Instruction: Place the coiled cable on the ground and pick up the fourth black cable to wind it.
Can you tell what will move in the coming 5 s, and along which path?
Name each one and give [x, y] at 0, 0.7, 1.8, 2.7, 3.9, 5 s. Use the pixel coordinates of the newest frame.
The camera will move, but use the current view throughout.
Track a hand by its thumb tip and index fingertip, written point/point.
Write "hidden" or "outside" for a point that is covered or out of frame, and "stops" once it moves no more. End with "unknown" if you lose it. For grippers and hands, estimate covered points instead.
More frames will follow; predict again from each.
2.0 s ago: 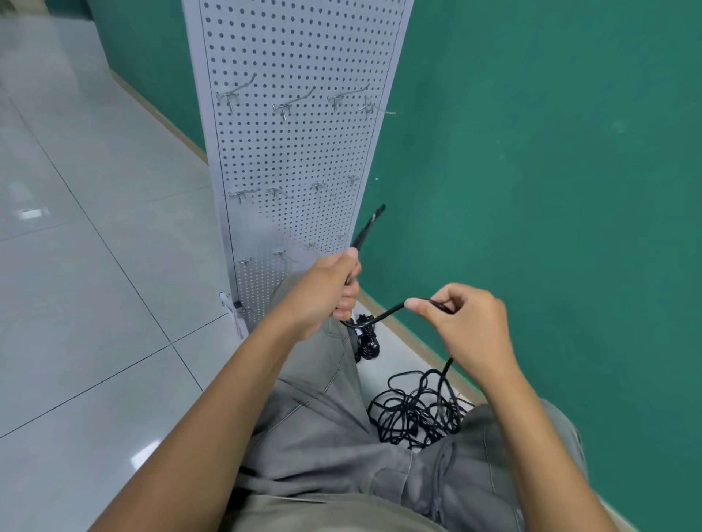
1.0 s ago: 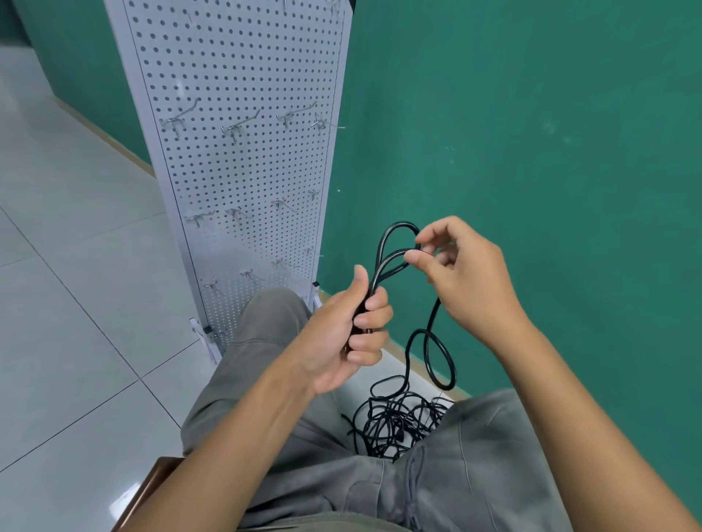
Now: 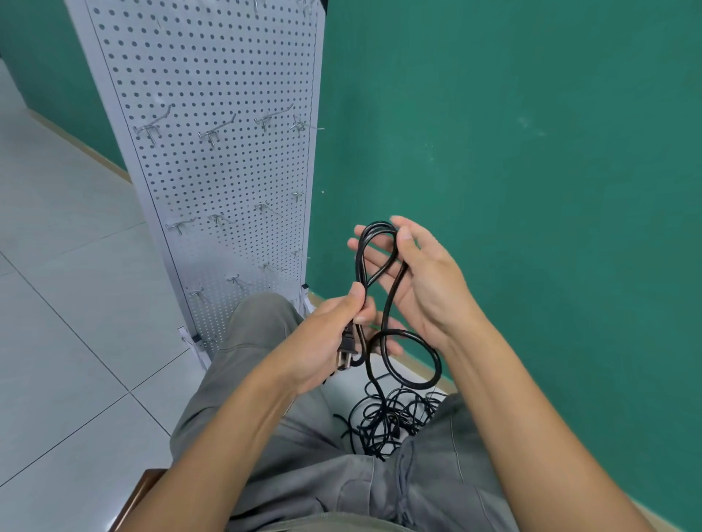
black power cable with plug: [364, 280] [334, 264] [251, 231] [227, 242] [379, 308] [383, 305]
left hand: [365, 279]/[358, 319] [339, 266]/[345, 293] [252, 230]/[261, 250] [234, 246]/[243, 263] [391, 317]/[396, 340] [397, 311]/[400, 332]
right hand: [401, 230]/[385, 222] [396, 271]/[339, 291] [375, 340]/[373, 359] [362, 352]/[368, 353] [384, 263]/[406, 263] [399, 213]/[377, 235]

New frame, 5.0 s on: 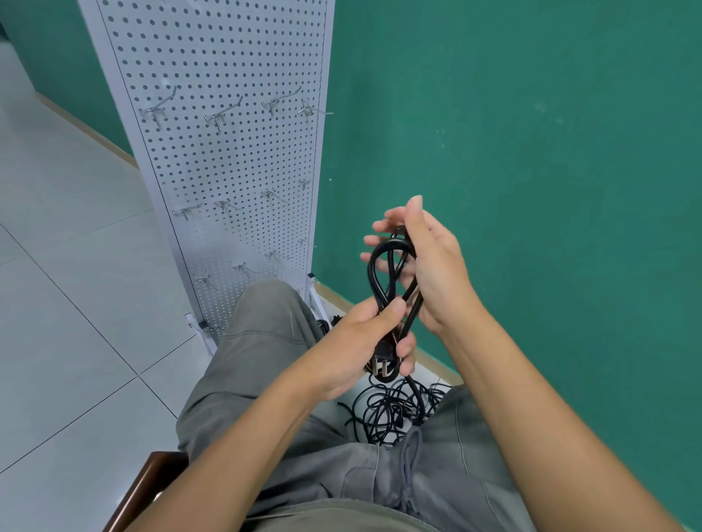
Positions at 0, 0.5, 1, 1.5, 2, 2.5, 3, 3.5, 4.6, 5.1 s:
black power cable with plug: [391, 294] [395, 294] [383, 270] [392, 293] [384, 270] [382, 263] [381, 272] [375, 250] [311, 221] [177, 210]
left hand: [405, 301]/[408, 322] [420, 306]/[410, 326] [409, 288]/[414, 301] [420, 315]/[401, 315] [403, 269]/[398, 307] [392, 262]/[399, 253] [408, 265]/[388, 277] [387, 249]/[387, 302] [313, 225]/[324, 248] [189, 203]/[205, 222]
right hand: [409, 200]/[386, 223] [401, 219]/[373, 217] [394, 196]/[376, 183] [371, 216]/[378, 244] [373, 197]/[383, 228] [377, 206]/[389, 228] [368, 220]/[394, 238] [352, 200]/[384, 221] [371, 259]/[307, 318] [339, 336]/[329, 342]

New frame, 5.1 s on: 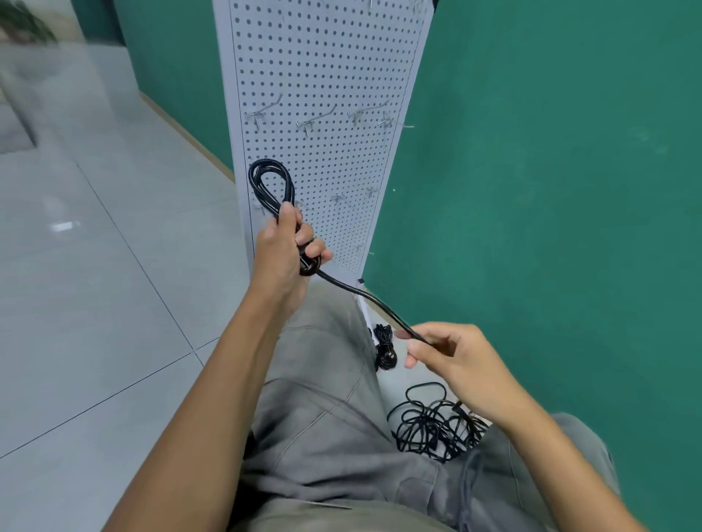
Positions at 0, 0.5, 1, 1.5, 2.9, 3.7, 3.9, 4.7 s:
black power cable with plug: [280, 206] [396, 257] [447, 278] [441, 283] [469, 322] [437, 290] [384, 261] [366, 243]
left hand: [288, 201]/[299, 220] [401, 265]/[402, 281] [468, 288]/[451, 306] [456, 285]/[465, 300] [495, 330]/[489, 353] [424, 257]/[457, 298] [366, 234]/[402, 262] [366, 243]/[387, 274]
right hand: [409, 344]/[399, 349] [444, 268]/[429, 265] [459, 253]/[502, 250] [502, 264]/[485, 274] [490, 237]/[464, 245] [489, 243]/[422, 258] [446, 294]/[379, 336] [412, 313]/[391, 304]

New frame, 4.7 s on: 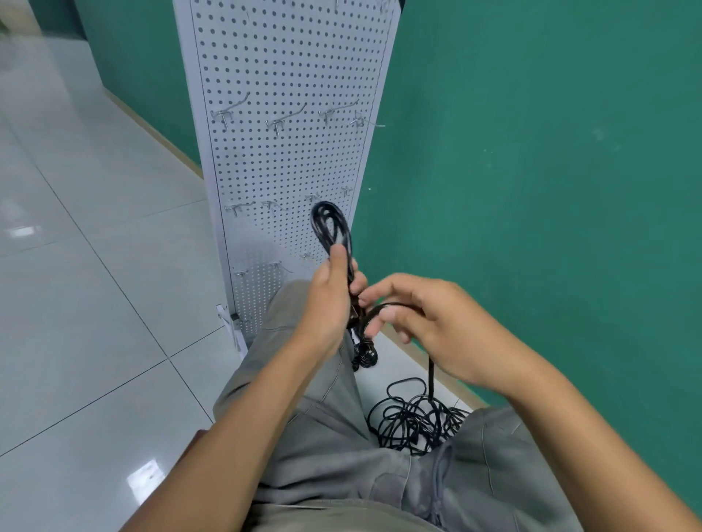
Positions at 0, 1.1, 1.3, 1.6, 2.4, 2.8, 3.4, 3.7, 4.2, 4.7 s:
black power cable with plug: [336, 241] [391, 262] [404, 268] [411, 275] [392, 280] [295, 230] [333, 251] [385, 262] [392, 260] [404, 276]
left hand: [336, 241]/[358, 272] [403, 263]/[425, 287] [411, 270]/[435, 296] [435, 280]/[424, 304] [413, 285]/[416, 312] [311, 221]/[323, 241] [347, 249]/[362, 279] [390, 259]/[417, 302] [410, 259]/[424, 281] [422, 277]/[423, 309]
right hand: [381, 310]/[360, 301] [458, 306]/[447, 315] [468, 262]/[456, 279] [452, 224]/[433, 244] [420, 221]/[419, 213] [383, 315]/[352, 345] [385, 298]/[363, 294] [398, 285]/[421, 268] [435, 271]/[432, 280] [454, 257]/[442, 272]

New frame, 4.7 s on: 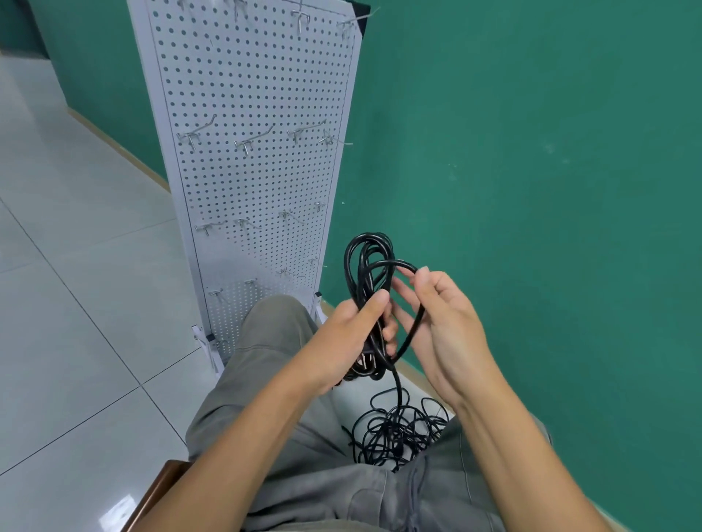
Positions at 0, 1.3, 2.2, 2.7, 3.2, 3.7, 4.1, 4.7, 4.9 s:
black power cable with plug: [371, 291] [399, 328] [401, 330] [395, 323] [382, 301] [243, 245] [289, 262] [365, 296] [342, 282]
left hand: [388, 291]/[390, 322] [428, 350]/[432, 356] [402, 303]/[437, 346] [403, 296]/[440, 334] [376, 281]/[405, 298] [243, 234]/[266, 249] [304, 257]/[306, 271] [398, 310]/[388, 308] [368, 299]/[362, 298]
right hand: [416, 271]/[406, 285] [381, 288]/[394, 287] [380, 258]/[396, 289] [412, 246]/[391, 266] [429, 243]/[380, 269] [348, 356]/[344, 380] [355, 311]/[329, 305] [377, 303]/[414, 287] [391, 313]/[395, 305]

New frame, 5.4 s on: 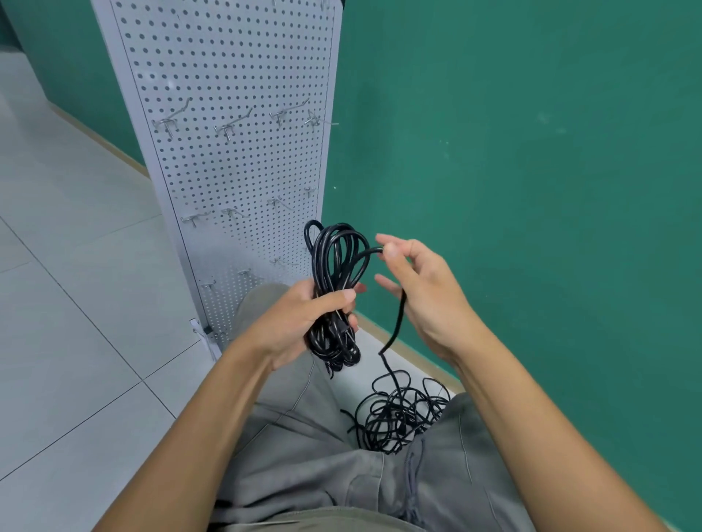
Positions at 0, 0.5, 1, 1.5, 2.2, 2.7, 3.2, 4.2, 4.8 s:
black power cable with plug: [335, 285] [330, 285] [288, 256] [242, 256] [340, 292] [334, 292] [306, 278] [320, 287] [239, 265]
left hand: [356, 293]/[363, 289] [352, 296]/[361, 300] [313, 253]/[318, 270] [267, 251]/[277, 263] [324, 265]/[363, 310] [362, 312]/[362, 305] [335, 282]/[321, 293] [344, 284]/[350, 300] [260, 249]/[265, 266]
right hand: [386, 248]/[374, 263] [349, 219]/[343, 226] [347, 249]/[304, 293] [344, 336]/[341, 351] [334, 328]/[381, 278] [357, 294]/[378, 274] [378, 298]/[379, 309] [339, 242]/[354, 245] [350, 344]/[351, 375]

